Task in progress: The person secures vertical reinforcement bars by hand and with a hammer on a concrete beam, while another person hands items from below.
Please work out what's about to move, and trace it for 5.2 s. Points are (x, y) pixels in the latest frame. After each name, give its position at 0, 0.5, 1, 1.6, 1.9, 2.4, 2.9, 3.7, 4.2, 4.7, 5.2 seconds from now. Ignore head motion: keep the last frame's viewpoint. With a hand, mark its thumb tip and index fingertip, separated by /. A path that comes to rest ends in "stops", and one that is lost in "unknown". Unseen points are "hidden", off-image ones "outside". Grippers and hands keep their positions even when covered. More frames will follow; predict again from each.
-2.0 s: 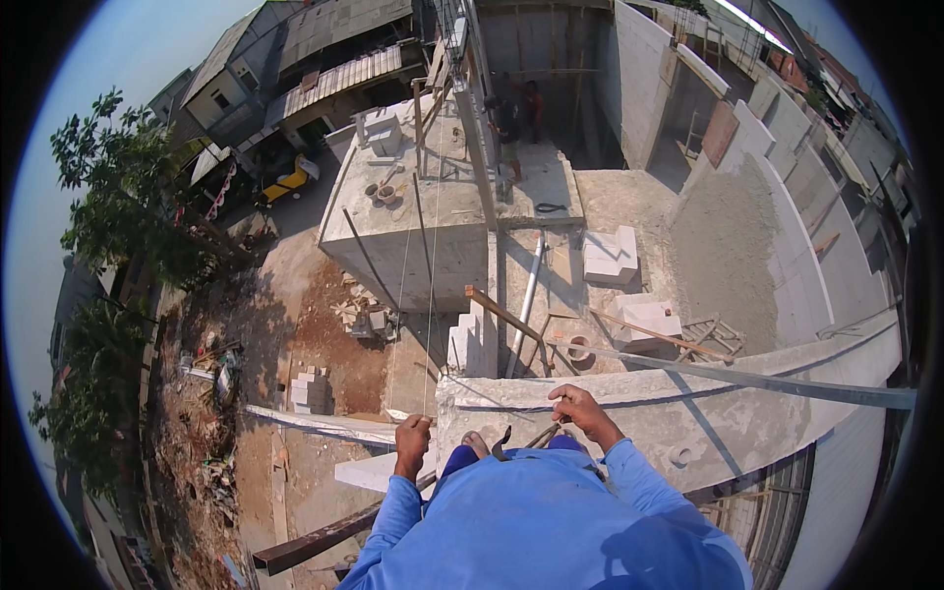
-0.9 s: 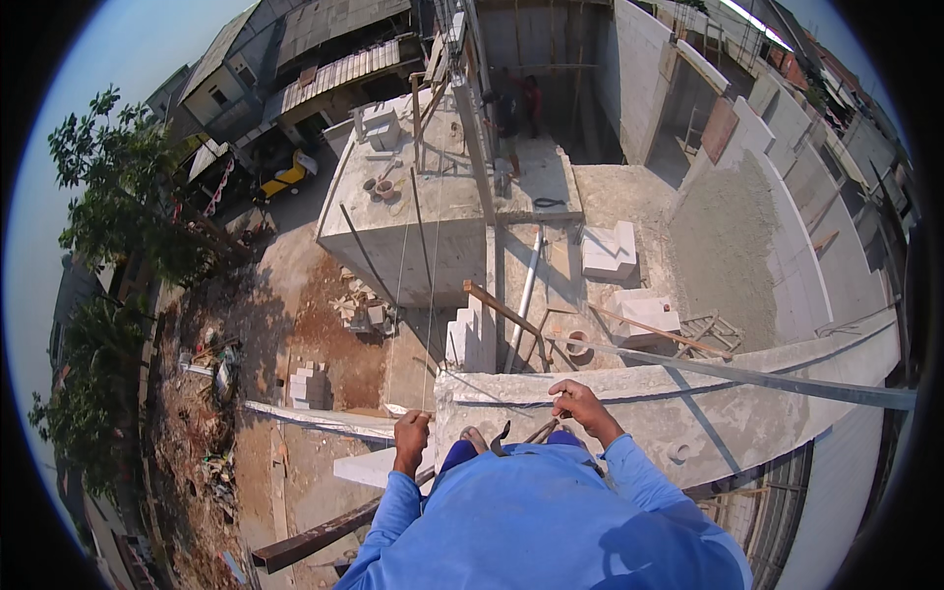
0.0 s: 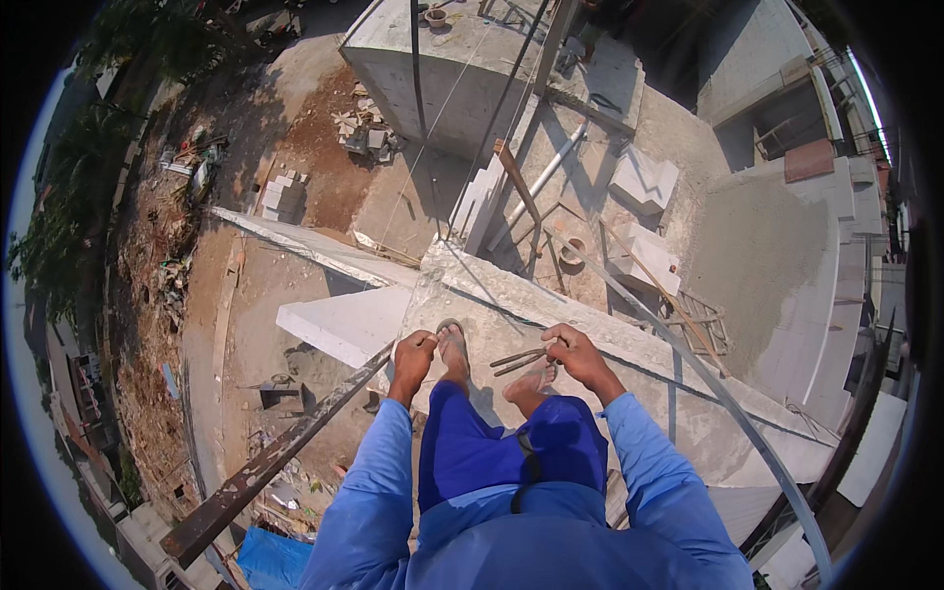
thin white string line: (479, 330) (461, 268) (452, 290) (481, 279) (493, 271) (488, 253) (524, 224) (513, 236) (501, 254) (504, 242) (498, 232)
left hand: (436, 337)/(440, 342) (441, 279)/(441, 283) (432, 302)/(432, 305) (418, 385)/(419, 391) (405, 375)/(404, 381) (490, 255)/(484, 255) (449, 251)/(444, 252) (449, 257)/(444, 257) (497, 256)/(494, 252) (440, 250)/(433, 247) (416, 240)/(408, 236)
right hand: (552, 347)/(546, 341) (482, 253)/(481, 253) (445, 245)/(445, 255) (532, 189)/(525, 194) (584, 166)/(577, 167) (504, 234)/(492, 218) (598, 209)/(600, 207) (576, 219)/(578, 223) (508, 256)/(501, 240) (587, 224)/(591, 227) (649, 235)/(659, 231)

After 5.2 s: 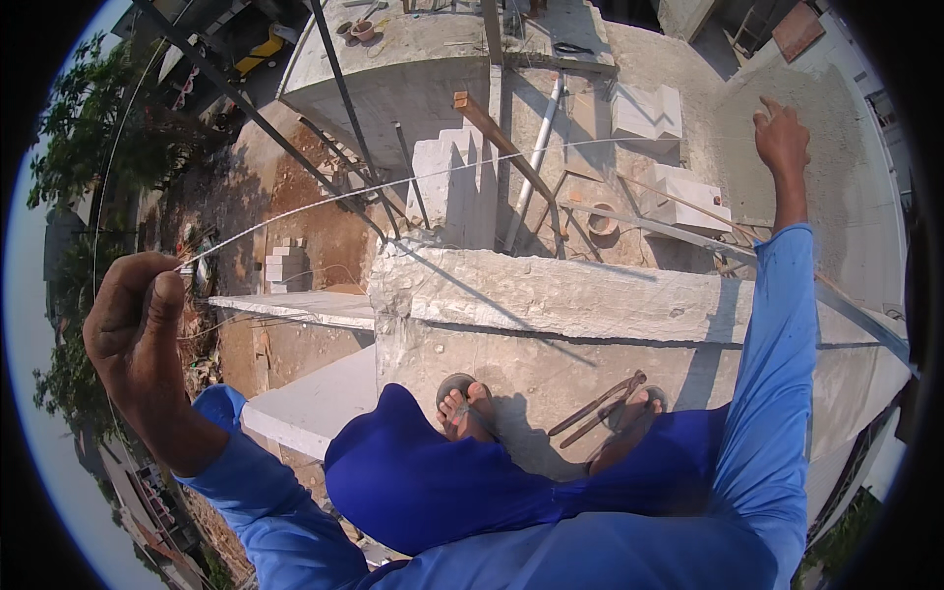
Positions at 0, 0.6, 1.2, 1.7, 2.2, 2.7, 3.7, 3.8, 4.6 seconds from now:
thin white string line: (465, 165) (454, 213) (422, 236) (422, 242) (414, 250) (417, 255) (423, 272) (422, 272) (424, 280)
left hand: (178, 267)/(173, 265) (412, 230)/(407, 228) (348, 274)/(351, 280) (346, 299)/(347, 305) (341, 303)/(344, 310) (343, 305)/(347, 309) (337, 331)/(341, 334) (337, 331)/(341, 335) (338, 339)/(342, 345)
right hand: (761, 110)/(768, 101) (486, 199)/(499, 203) (497, 220)/(496, 208) (501, 208)/(506, 202) (489, 215)/(493, 208) (492, 219)/(501, 213) (509, 226)/(528, 219) (510, 226)/(529, 220) (509, 231)/(538, 223)

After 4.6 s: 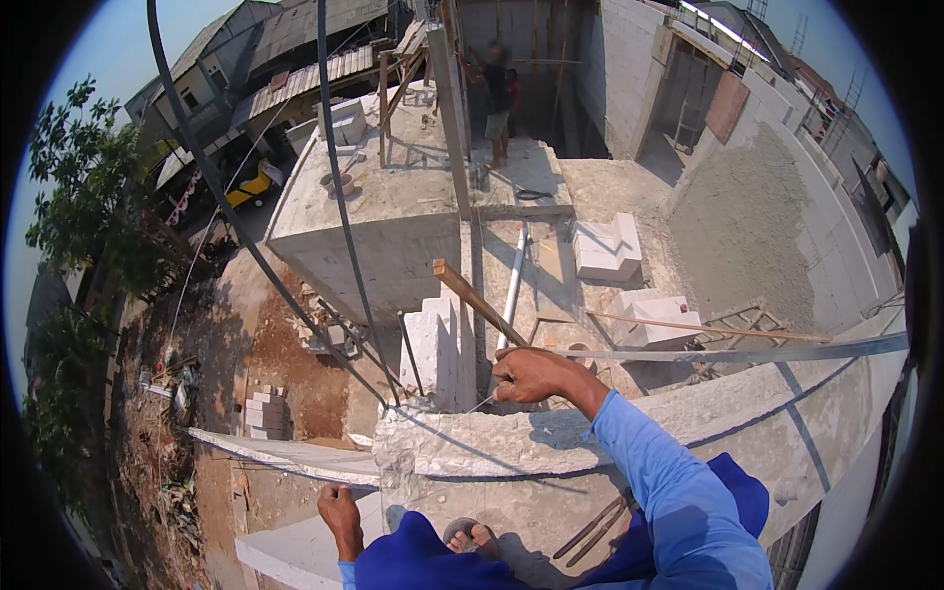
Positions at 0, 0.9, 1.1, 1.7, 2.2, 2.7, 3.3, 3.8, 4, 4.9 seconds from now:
thin white string line: (426, 440) (442, 435) (461, 427) (457, 431) (461, 432) (452, 431) (441, 445) stops
left hand: (345, 489)/(348, 494) (406, 485)/(392, 463) (462, 459)/(449, 425) (448, 451)/(439, 426) (435, 450)/(440, 456) (410, 459)/(415, 463) (389, 489)/(393, 492) (389, 492)/(392, 493) (389, 493)/(391, 495) (383, 498)/(384, 499)
right hand: (498, 396)/(522, 385) (489, 408)/(507, 397) (472, 426)/(491, 414) (468, 432)/(486, 419) (476, 427)/(491, 413) (489, 411)/(509, 397) (493, 402)/(514, 390) stops

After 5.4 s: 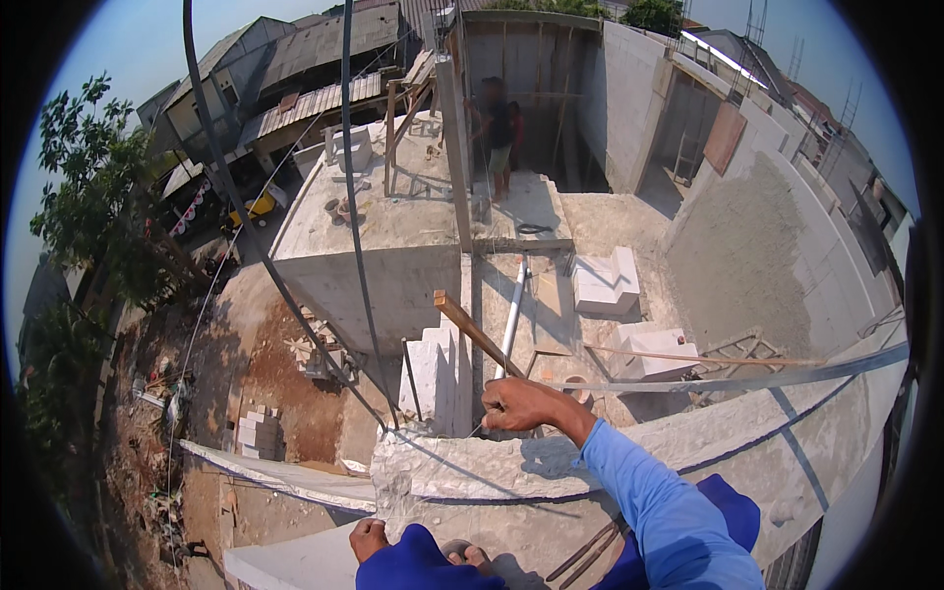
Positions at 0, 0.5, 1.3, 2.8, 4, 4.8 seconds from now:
right hand: (488, 424)/(507, 413) (487, 426)/(505, 416) (485, 425)/(497, 415) (478, 433)/(491, 421) stops

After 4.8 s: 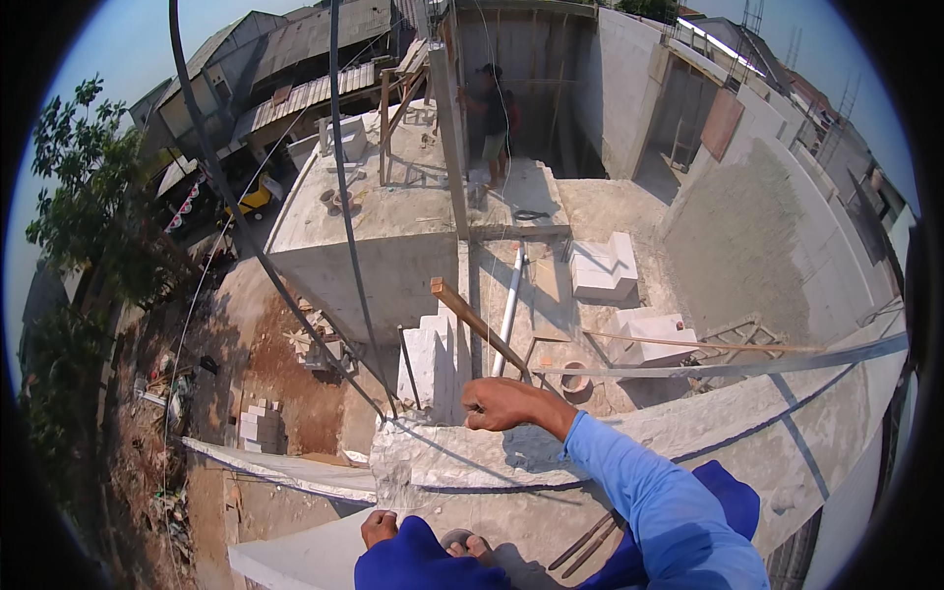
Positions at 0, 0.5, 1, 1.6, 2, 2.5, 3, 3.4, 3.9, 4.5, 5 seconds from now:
thin white string line: (435, 466) (434, 467) (432, 467) (435, 468) (426, 464) (434, 453) (426, 453) (416, 450) (416, 409) (389, 433) (397, 428)
left hand: (392, 515)/(395, 518) (391, 517)/(394, 520) (389, 516)/(393, 520) (394, 514)/(397, 517) (388, 509)/(389, 510) (399, 495)/(399, 497) (398, 484)/(403, 488) (389, 477)/(393, 481) (344, 486)/(343, 486) (384, 444)/(376, 444) (354, 478)/(355, 482)
right hand: (472, 424)/(486, 412) (471, 425)/(484, 413) (466, 425)/(480, 414) (472, 423)/(480, 414) (466, 418)/(478, 406) (464, 421)/(470, 409) (459, 430)/(466, 421) (444, 432)/(448, 425) (491, 341)/(495, 338) (410, 435)/(411, 422) (452, 385)/(451, 374)

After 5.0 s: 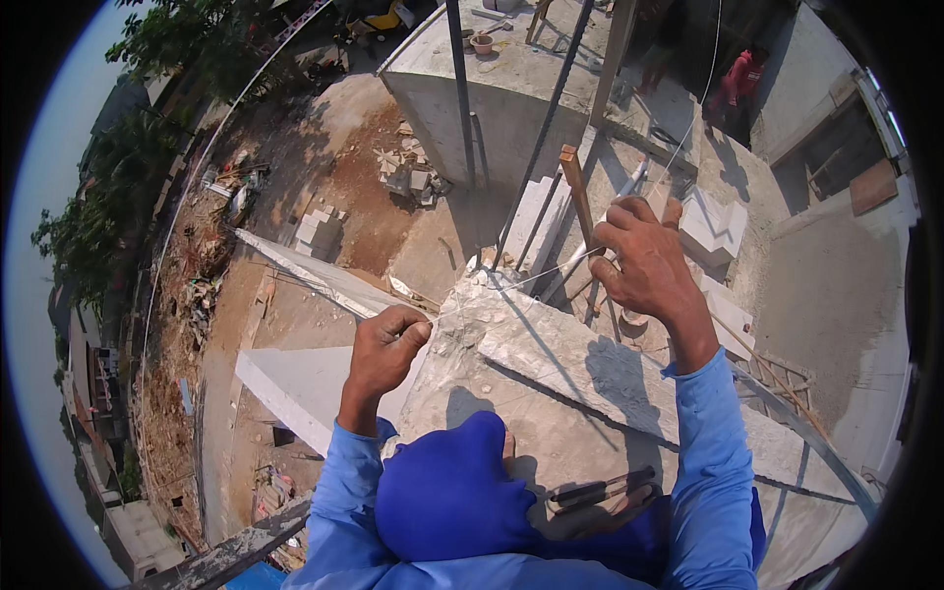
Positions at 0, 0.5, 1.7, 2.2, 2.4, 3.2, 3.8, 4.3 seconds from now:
thin white string line: (513, 285) (525, 274) (502, 301) (504, 308) (498, 315) (511, 292) (511, 306) (513, 319)
left hand: (429, 326)/(426, 330) (488, 298)/(487, 301) (484, 331)/(485, 333) (487, 332)/(488, 336) (466, 347)/(468, 351) (476, 314)/(476, 318) (483, 345)/(484, 347) (483, 351)/(483, 348)
right hand: (602, 263)/(607, 250) (555, 260)/(567, 247) (517, 291)/(520, 273) (515, 305)/(517, 292) (527, 296)/(532, 290) (545, 270)/(549, 266) (535, 287)/(530, 274) (547, 295)/(546, 289)

